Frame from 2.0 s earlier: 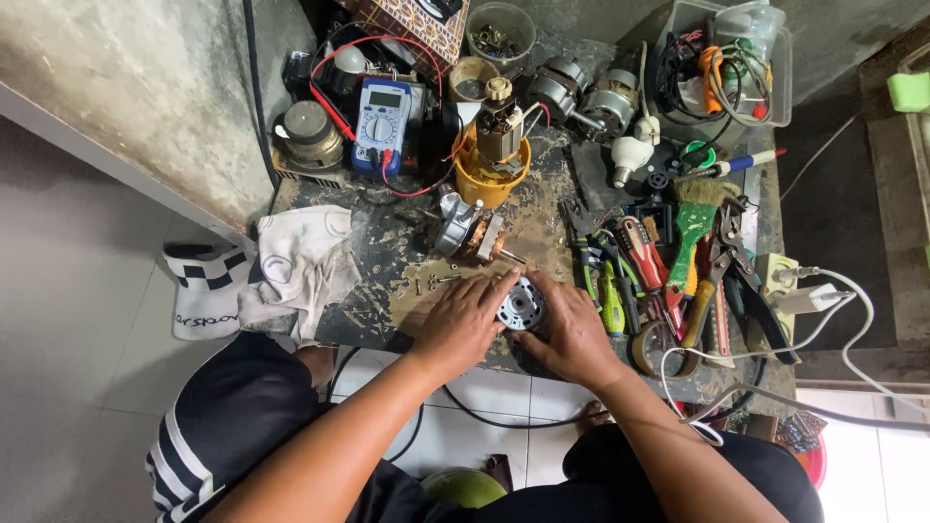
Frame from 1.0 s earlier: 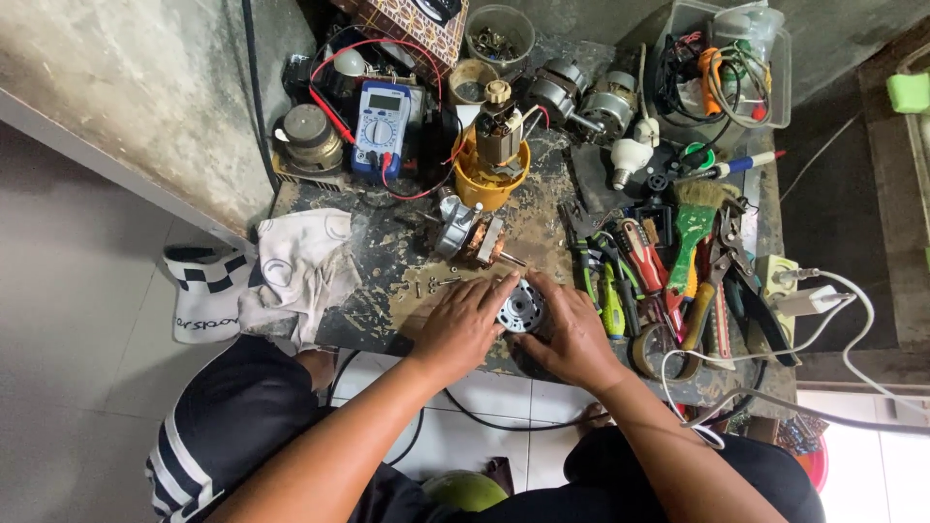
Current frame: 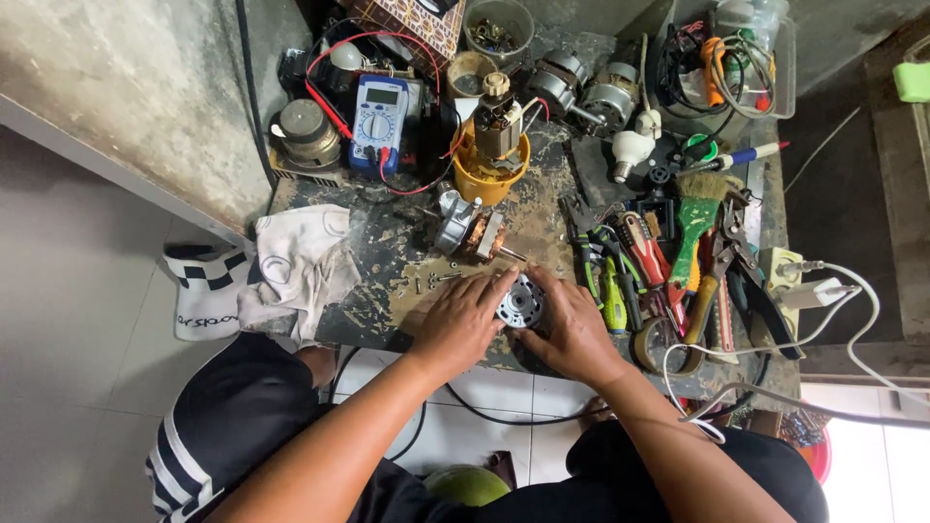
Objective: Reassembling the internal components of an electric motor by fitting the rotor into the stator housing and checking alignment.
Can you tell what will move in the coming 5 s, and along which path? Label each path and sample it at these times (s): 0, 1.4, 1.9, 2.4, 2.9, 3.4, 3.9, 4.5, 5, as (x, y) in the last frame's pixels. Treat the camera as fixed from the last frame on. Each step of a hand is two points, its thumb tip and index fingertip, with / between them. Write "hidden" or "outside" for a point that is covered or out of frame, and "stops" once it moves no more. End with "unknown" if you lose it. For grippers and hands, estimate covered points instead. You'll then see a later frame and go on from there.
left hand: (498, 321)/(515, 270) (496, 323)/(514, 273) (497, 322)/(517, 271) (496, 324)/(514, 273) (496, 323)/(516, 274) (497, 322)/(515, 271) (498, 324)/(509, 277) (497, 347)/(512, 287) (492, 353)/(510, 292)
right hand: (517, 335)/(530, 269) (516, 336)/(530, 270) (517, 337)/(531, 272) (515, 337)/(530, 268) (513, 336)/(529, 269) (517, 337)/(529, 273) (514, 338)/(528, 276) (509, 322)/(528, 271) (505, 318)/(525, 275)

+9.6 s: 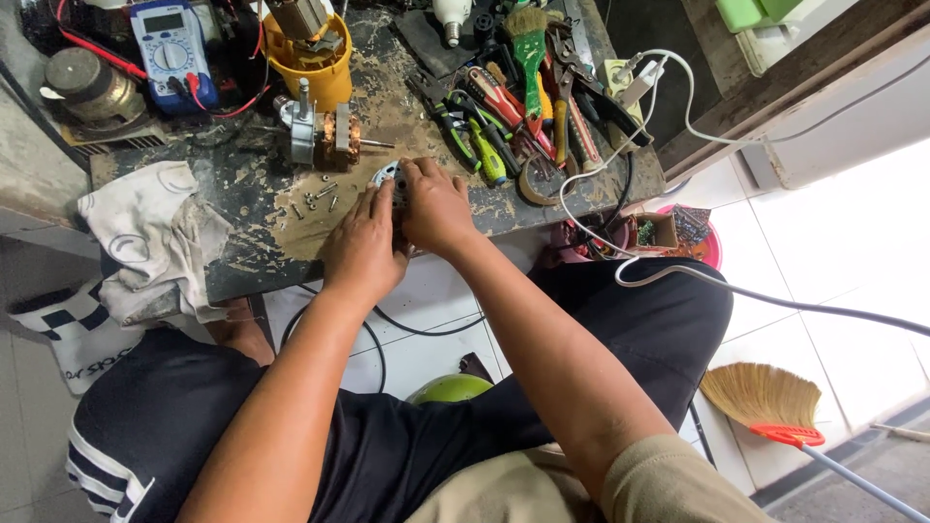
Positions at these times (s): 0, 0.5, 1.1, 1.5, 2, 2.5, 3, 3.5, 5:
round silver motor end cap: (391, 182) (391, 182) (393, 183) (392, 182) (393, 182) (396, 183) (400, 181) (400, 178) (404, 110)
left hand: (404, 254)/(387, 185) (408, 254)/(388, 186) (400, 239)/(389, 174) (398, 233)/(390, 170) (401, 230)/(392, 168) (402, 231)/(393, 170) (390, 212)/(387, 161) (381, 185)/(381, 136) (320, 116)/(314, 107)
right hand: (406, 218)/(404, 163) (405, 216)/(404, 162) (405, 214)/(402, 164) (406, 214)/(404, 166) (413, 213)/(406, 162) (408, 207)/(407, 160) (406, 215)/(404, 164) (417, 223)/(400, 162) (415, 151)/(405, 82)

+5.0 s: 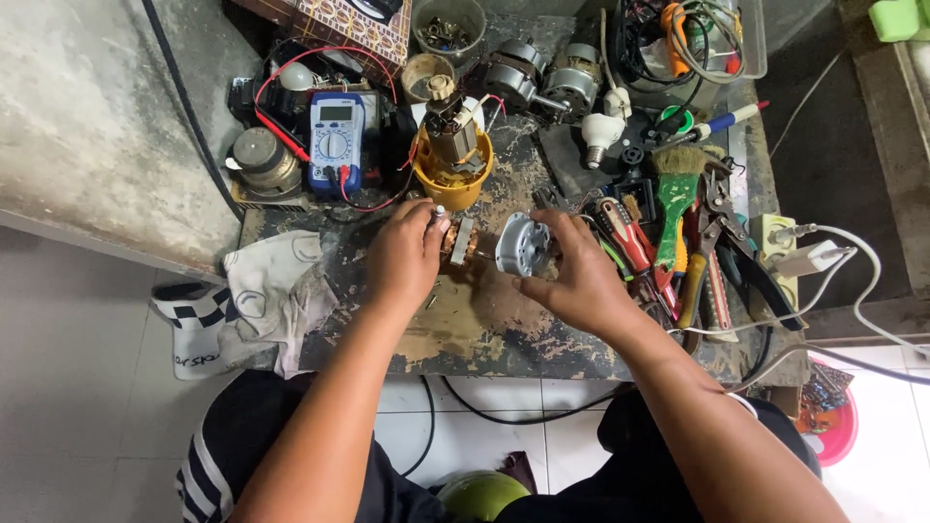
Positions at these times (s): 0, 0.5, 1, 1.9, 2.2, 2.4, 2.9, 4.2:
round silver motor end cap: (525, 245) (540, 235) (530, 233) (502, 234) (499, 232) (497, 231) (487, 230) (456, 243)
motor body with copper windings and shaft: (455, 238) (440, 234) (439, 234) (440, 234) (440, 234) (440, 232) (440, 233) (429, 237)
left hand: (442, 225)/(439, 213) (414, 217)/(420, 217) stops
right hand: (524, 289)/(533, 218) (529, 280)/(552, 212) (518, 264)/(542, 217) (499, 271)/(514, 204) (496, 270)/(511, 204) (495, 267)/(505, 201) (488, 269)/(495, 200) (473, 270)/(477, 215)

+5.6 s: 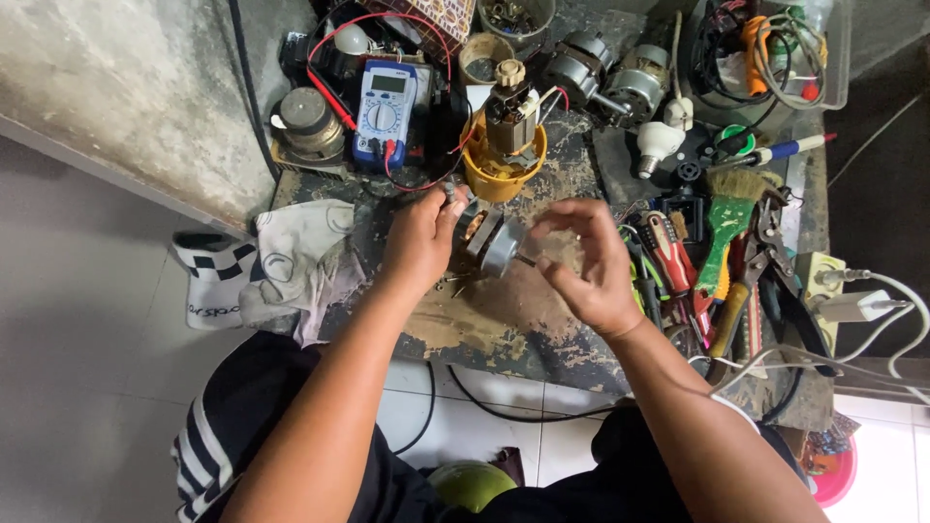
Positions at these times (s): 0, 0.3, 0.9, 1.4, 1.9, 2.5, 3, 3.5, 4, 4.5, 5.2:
right hand: (539, 259)/(552, 204) (533, 262)/(538, 212) (490, 282)/(513, 218) (500, 279)/(522, 223) (519, 276)/(523, 241) (517, 284)/(518, 239) (524, 278)/(525, 255) (490, 293)/(519, 222) (490, 295)/(518, 226) (493, 294)/(508, 227) (492, 292)/(516, 231)

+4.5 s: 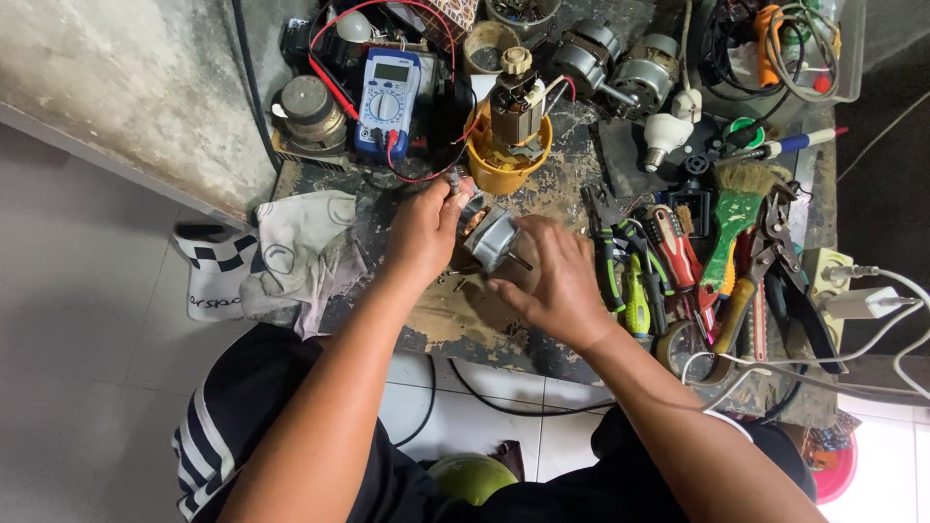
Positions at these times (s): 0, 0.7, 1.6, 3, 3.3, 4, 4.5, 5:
right hand: (496, 286)/(513, 218) (494, 284)/(520, 223) (489, 279)/(523, 223) (495, 292)/(519, 242) (491, 286)/(520, 235) (496, 285)/(520, 225) (484, 280)/(504, 230) (489, 272)/(493, 233)

